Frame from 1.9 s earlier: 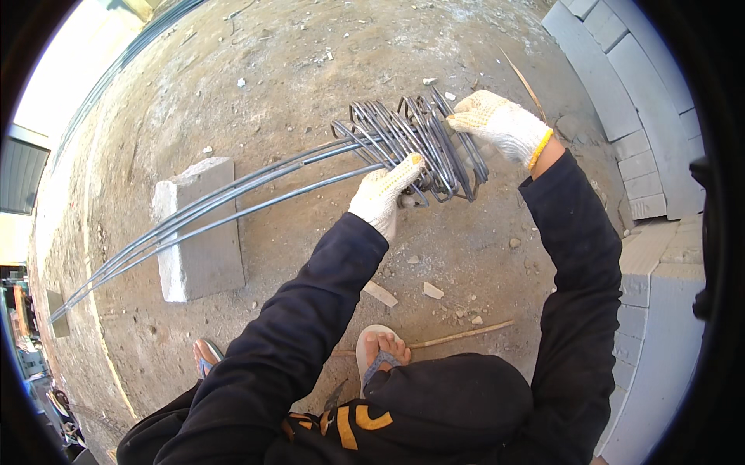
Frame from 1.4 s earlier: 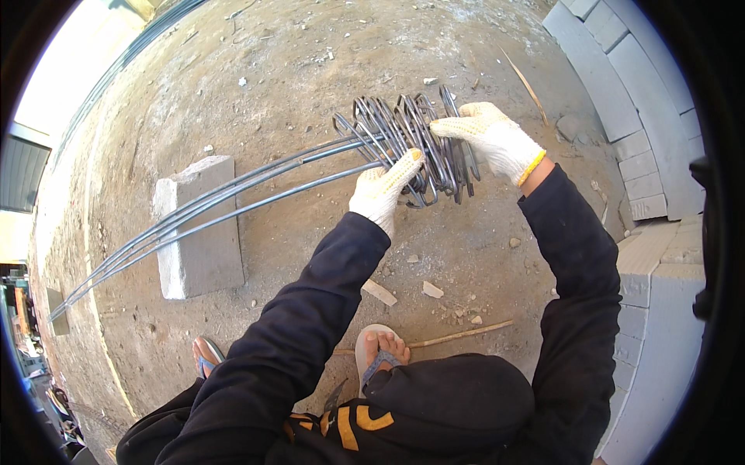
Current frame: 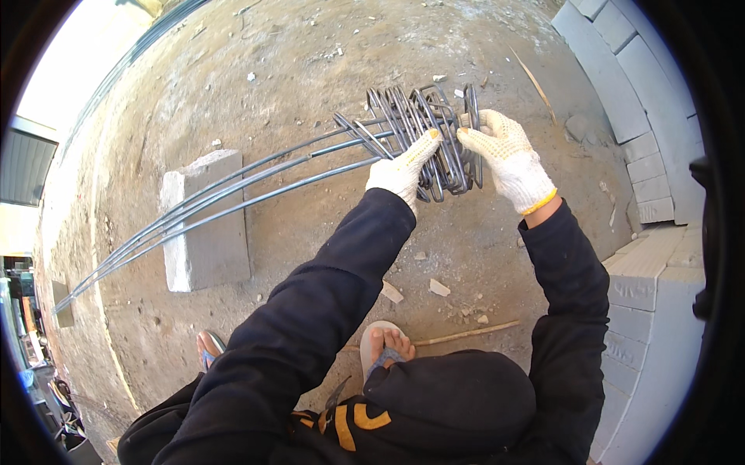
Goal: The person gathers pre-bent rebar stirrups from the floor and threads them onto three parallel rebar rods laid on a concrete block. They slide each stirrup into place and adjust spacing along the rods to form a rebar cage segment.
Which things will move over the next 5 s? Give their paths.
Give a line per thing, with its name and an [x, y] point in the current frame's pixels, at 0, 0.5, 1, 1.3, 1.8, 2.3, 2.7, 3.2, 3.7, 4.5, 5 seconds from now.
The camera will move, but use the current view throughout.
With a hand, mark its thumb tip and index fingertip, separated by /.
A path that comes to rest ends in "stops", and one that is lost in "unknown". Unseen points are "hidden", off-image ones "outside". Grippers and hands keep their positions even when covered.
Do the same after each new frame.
large bundle of rebar stirrups: [410, 139] [398, 142] [377, 152] [384, 160] [395, 151] [388, 159] [366, 176] [324, 157] stops
small tangled bunch of rebar stirrups: [470, 137] [469, 136] [467, 138] [468, 140] [468, 136] [470, 139] [460, 139] [464, 135] [466, 138] [469, 143] [503, 150]
long rebar rods: [239, 189] [239, 189] [239, 189] [239, 189] [239, 189] [239, 189] [239, 189] [239, 189] [239, 189] [225, 195] [220, 195]
left hand: [433, 135]/[430, 142] [384, 157]/[387, 162] [313, 187]/[289, 189] [394, 191]/[352, 141] [393, 164]/[399, 130] [453, 174]/[457, 129] [390, 173]/[396, 137] [429, 103]/[423, 77] [420, 112]/[431, 101] [420, 153]/[408, 114] [422, 151]/[406, 118]
right hand: [460, 134]/[462, 128] [460, 137]/[459, 123] [460, 139]/[459, 125] [457, 134]/[459, 127] [461, 129]/[459, 127] [464, 135]/[457, 128] [459, 133]/[455, 124] [463, 131]/[461, 124] [465, 123]/[463, 124] [472, 123]/[474, 119] [515, 127]/[514, 123]

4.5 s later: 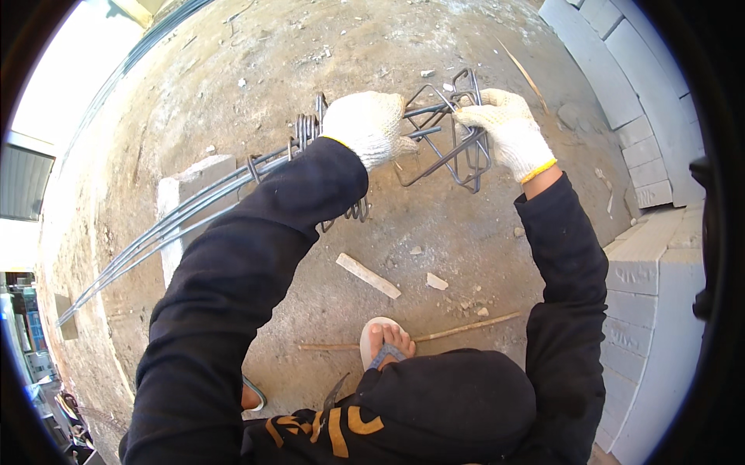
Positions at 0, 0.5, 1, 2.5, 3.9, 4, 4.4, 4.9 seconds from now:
small tangled bunch of rebar stirrups: [456, 134] [491, 138] [430, 129] [366, 139] stops
long rebar rods: [215, 195] [210, 198] [211, 200] [149, 238] stops
left hand: [408, 146]/[395, 109] [410, 144]/[393, 113] [408, 138]/[394, 117] [275, 207]/[283, 178] [256, 227]/[233, 157] [254, 230]/[233, 157] [212, 228]/[213, 213] [250, 218]/[265, 219]
right hand: [458, 113]/[460, 109] [502, 115]/[502, 112] [426, 106]/[433, 102] [335, 185]/[359, 180] [376, 166]/[392, 163] [372, 172]/[392, 167] [341, 190]/[370, 191] [263, 247]/[266, 223]

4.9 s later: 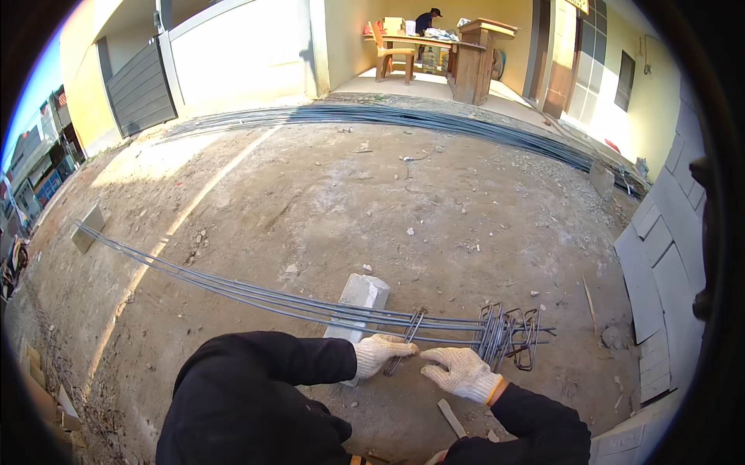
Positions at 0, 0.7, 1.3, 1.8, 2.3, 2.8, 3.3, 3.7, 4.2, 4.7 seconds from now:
large bundle of rebar stirrups: [496, 334] [488, 340] [483, 340] [488, 341] [494, 338] [416, 337] [414, 335] [410, 337] stops
left hand: [414, 347]/[417, 352] [416, 353]/[418, 352] [414, 346]/[414, 347] [410, 347]/[414, 346] [415, 321]/[418, 336] [398, 328]/[405, 342] [420, 350]/[420, 352] [414, 353]/[418, 351] stops
right hand: [427, 372]/[428, 356] [477, 368]/[477, 361] [488, 355]/[483, 347] [488, 346]/[479, 347] [490, 354]/[486, 350] [404, 357]/[414, 363] [444, 361]/[453, 349] [440, 340]/[443, 342] [452, 323]/[459, 315] [430, 330]/[436, 347]

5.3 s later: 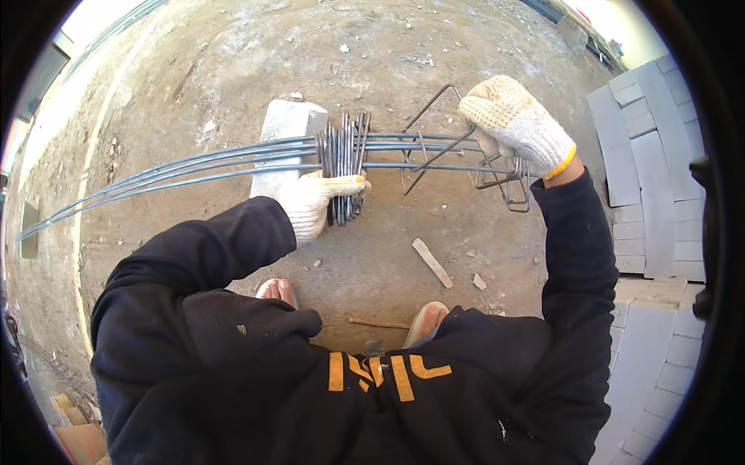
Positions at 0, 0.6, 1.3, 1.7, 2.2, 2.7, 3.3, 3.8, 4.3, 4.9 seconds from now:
single rebar stirrup: [433, 137] [403, 156] [426, 178] [384, 172] [373, 165] [381, 173] [393, 166] [402, 149] [391, 159] [405, 163]
right hand: [457, 107]/[464, 123] [448, 175]/[474, 172] [429, 150]/[434, 142] [380, 157]/[386, 111] [378, 154]/[390, 119] [393, 192]/[397, 163] [409, 192]/[413, 189] [416, 183]/[418, 176] [406, 165]/[417, 160] [452, 155]/[465, 157]

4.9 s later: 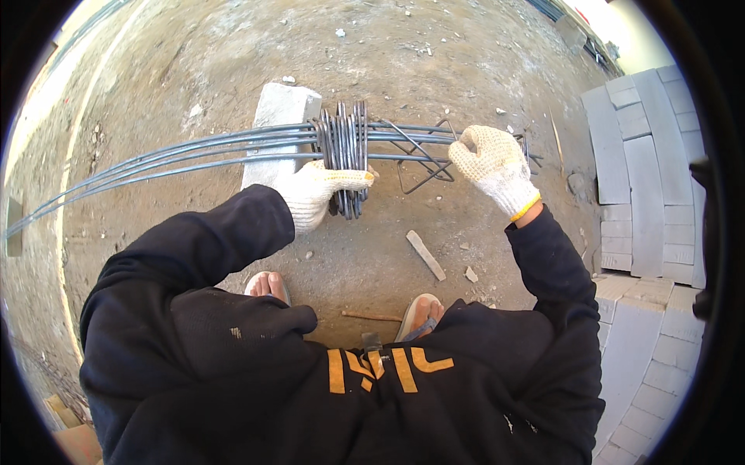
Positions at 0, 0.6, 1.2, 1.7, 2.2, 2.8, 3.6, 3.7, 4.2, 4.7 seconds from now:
large bundle of rebar stirrups: [343, 158] [343, 159] [346, 159] [347, 159] [348, 158] [348, 160] [352, 162] [354, 163] [359, 153] [356, 153]
single rebar stirrup: [417, 153] [417, 153] [398, 167] [385, 160] [392, 135] [404, 153] [373, 150] [376, 155] [379, 146] [373, 136]
left hand: [365, 179]/[372, 174] [365, 178]/[373, 176] [365, 185]/[371, 174] [368, 185]/[370, 177] [366, 190]/[372, 178] [372, 179]/[377, 175] [369, 178]/[382, 167] [367, 176]/[383, 166] [368, 178]/[383, 174] [359, 164]/[367, 167]
right hand: [454, 148]/[466, 151] [484, 143]/[495, 142] [409, 114]/[428, 128] [403, 151]/[395, 144] [391, 98]/[383, 98] [405, 182]/[412, 189] [377, 123]/[392, 133] [378, 142]/[396, 144] [362, 242]/[346, 228] [384, 111]/[392, 107]

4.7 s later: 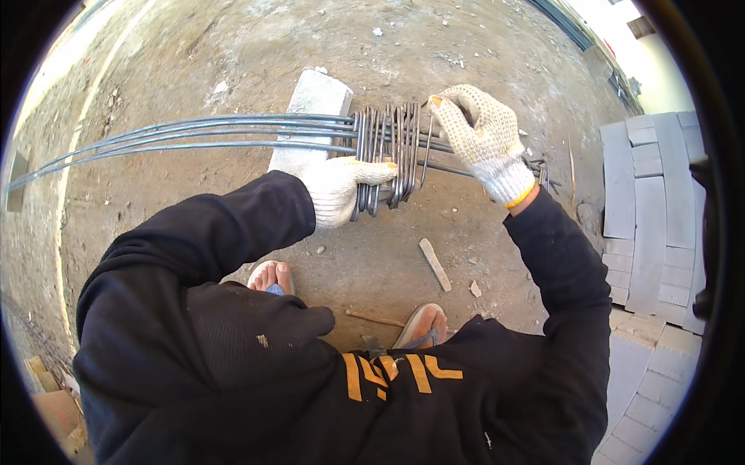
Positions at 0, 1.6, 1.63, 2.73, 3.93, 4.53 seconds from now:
large bundle of rebar stirrups: [388, 155] [398, 160] [401, 160] [380, 158] [169, 153] [183, 150]
long rebar rods: [262, 129] [262, 129] [262, 129] [242, 126] [328, 131] [246, 128]
left hand: [390, 165]/[396, 170] [413, 181]/[420, 176] [416, 179]/[425, 174] [402, 166]/[411, 164] [153, 165]/[166, 156] [148, 132]/[164, 135]
right hand: [426, 117]/[432, 115] [427, 72]/[426, 91] [429, 72]/[427, 91] [435, 169]/[457, 122] [436, 209]/[443, 188] [562, 185]/[560, 186]

